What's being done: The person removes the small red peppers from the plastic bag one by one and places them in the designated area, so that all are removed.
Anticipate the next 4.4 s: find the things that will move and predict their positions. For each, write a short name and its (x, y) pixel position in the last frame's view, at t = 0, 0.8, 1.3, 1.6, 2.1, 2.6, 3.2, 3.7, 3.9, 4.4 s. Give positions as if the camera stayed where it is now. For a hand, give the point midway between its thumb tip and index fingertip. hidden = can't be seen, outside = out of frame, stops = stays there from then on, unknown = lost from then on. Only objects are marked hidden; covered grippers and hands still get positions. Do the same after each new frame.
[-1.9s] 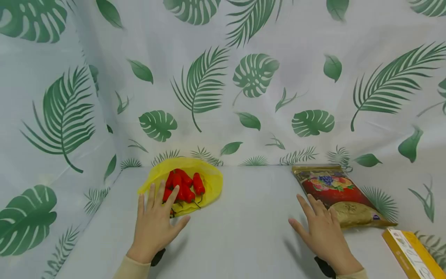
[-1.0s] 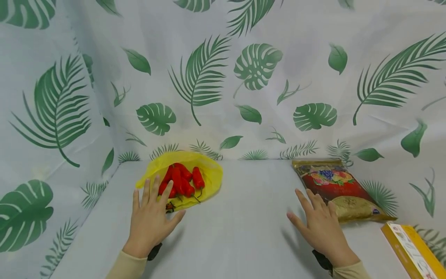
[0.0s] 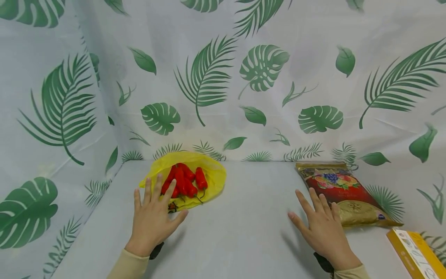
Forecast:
slender red pepper: (201, 179) (201, 179) (201, 179) (201, 179) (201, 179) (201, 179) (197, 175) (198, 173) (202, 173) (216, 180)
left hand: (189, 195) (186, 191) (166, 177) (164, 174) (170, 172) (171, 172) (171, 172) (171, 172) (171, 172) (175, 174)

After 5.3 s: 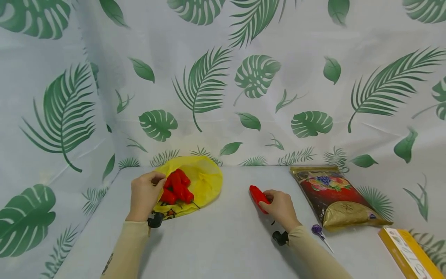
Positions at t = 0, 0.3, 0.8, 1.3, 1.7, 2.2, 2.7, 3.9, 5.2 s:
slender red pepper: (260, 198) (269, 202) (277, 206) (276, 204) (270, 199) stops
plump red pepper: (176, 184) (176, 184) (176, 184) (176, 184) (176, 184) (176, 184) (176, 184) (203, 184) (266, 203)
right hand: (269, 198) (278, 203) (287, 206) (287, 200) (265, 189) (218, 187) (185, 183) (212, 184) (277, 205)

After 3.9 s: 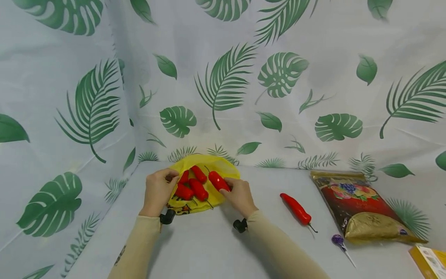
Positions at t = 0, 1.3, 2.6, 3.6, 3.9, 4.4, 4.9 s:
plump red pepper: (220, 183) (285, 208) hidden (291, 212) stops
red pepper with long stem: (199, 190) (199, 190) (199, 190) (198, 188) (197, 188) (202, 190) (228, 196)
right hand: (228, 184) (295, 211) (266, 197) (208, 190) (205, 190) (211, 191) (237, 198)

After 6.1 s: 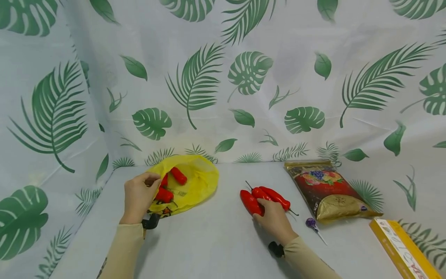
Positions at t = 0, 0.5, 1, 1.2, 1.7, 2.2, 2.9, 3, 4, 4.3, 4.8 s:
pointed red pepper: (164, 195) (164, 195) (164, 195) (164, 195) (164, 195) (162, 193) (194, 193) (201, 194) (244, 206) stops
right hand: (262, 208) (262, 203) (226, 194) (210, 192) (178, 195) (173, 195) (208, 196) (216, 197) (255, 212) (257, 214) (253, 205)

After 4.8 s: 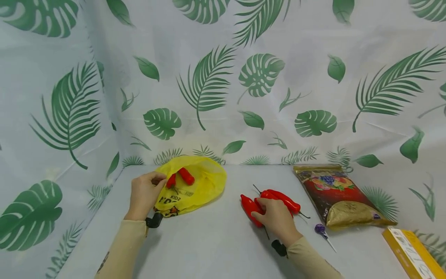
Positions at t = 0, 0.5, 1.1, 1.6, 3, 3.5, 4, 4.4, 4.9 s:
narrow red pepper: (186, 176) (186, 176) (186, 176) (185, 175) (216, 188) (231, 200) (243, 207) stops
left hand: (175, 179) (175, 174) (177, 174) (176, 175) (180, 175) (180, 177) (182, 176) (183, 176) (182, 172)
right hand: (260, 208) (234, 194) (212, 185) (195, 178) (225, 191) (240, 204) (252, 210) (256, 217) (251, 207)

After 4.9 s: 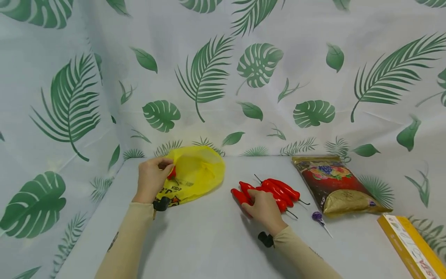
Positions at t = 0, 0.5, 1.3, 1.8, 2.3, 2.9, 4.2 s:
yellow plastic bag: (190, 174) (189, 174) (189, 172) (191, 170) (192, 171) (194, 175) (200, 179)
small red pepper: (171, 173) (171, 173) hidden hidden hidden (185, 172) (206, 186)
right hand: (250, 197) (217, 179) (179, 178) unknown

